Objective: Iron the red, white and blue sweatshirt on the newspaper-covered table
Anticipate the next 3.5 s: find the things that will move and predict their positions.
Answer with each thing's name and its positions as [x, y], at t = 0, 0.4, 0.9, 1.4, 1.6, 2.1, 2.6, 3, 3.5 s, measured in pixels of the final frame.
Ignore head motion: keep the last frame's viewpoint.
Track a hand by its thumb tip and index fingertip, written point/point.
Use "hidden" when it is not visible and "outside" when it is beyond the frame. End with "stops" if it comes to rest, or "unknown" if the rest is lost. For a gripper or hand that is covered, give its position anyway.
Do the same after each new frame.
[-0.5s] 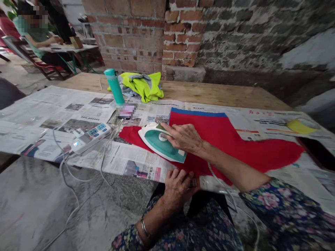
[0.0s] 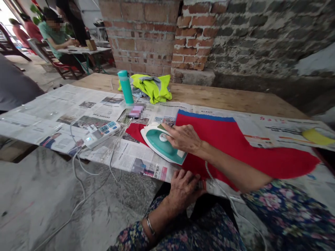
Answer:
teal and white steam iron: [164, 143] [163, 141] [148, 142] [180, 150] [192, 160] [173, 146] [187, 126] [214, 120] [263, 145]
right hand: [166, 136]/[160, 124] [167, 133]/[162, 122] [148, 134]/[142, 123] [184, 142]/[177, 130] [195, 149]/[185, 139] [178, 140]/[169, 129] [192, 119]/[189, 108] [220, 114]/[216, 106] [271, 138]/[269, 125]

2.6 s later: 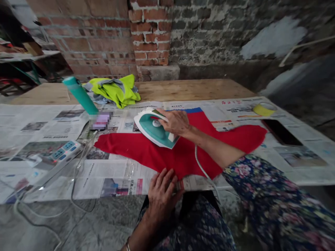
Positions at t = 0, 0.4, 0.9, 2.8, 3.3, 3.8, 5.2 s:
teal and white steam iron: [157, 128] [182, 116] [225, 131] [217, 166] [215, 163] [208, 157] [265, 146]
left hand: [180, 186]/[178, 177] [177, 184]/[176, 177] [178, 183]/[176, 177] [154, 122]/[145, 120] [151, 120]/[150, 117] [153, 120]/[154, 111] [166, 139]/[162, 128]
right hand: [159, 120]/[155, 109] [185, 109]/[181, 101] [229, 123]/[226, 112] [220, 154]/[212, 143] [213, 147]/[210, 142] [202, 144]/[204, 138] [268, 130]/[270, 127]

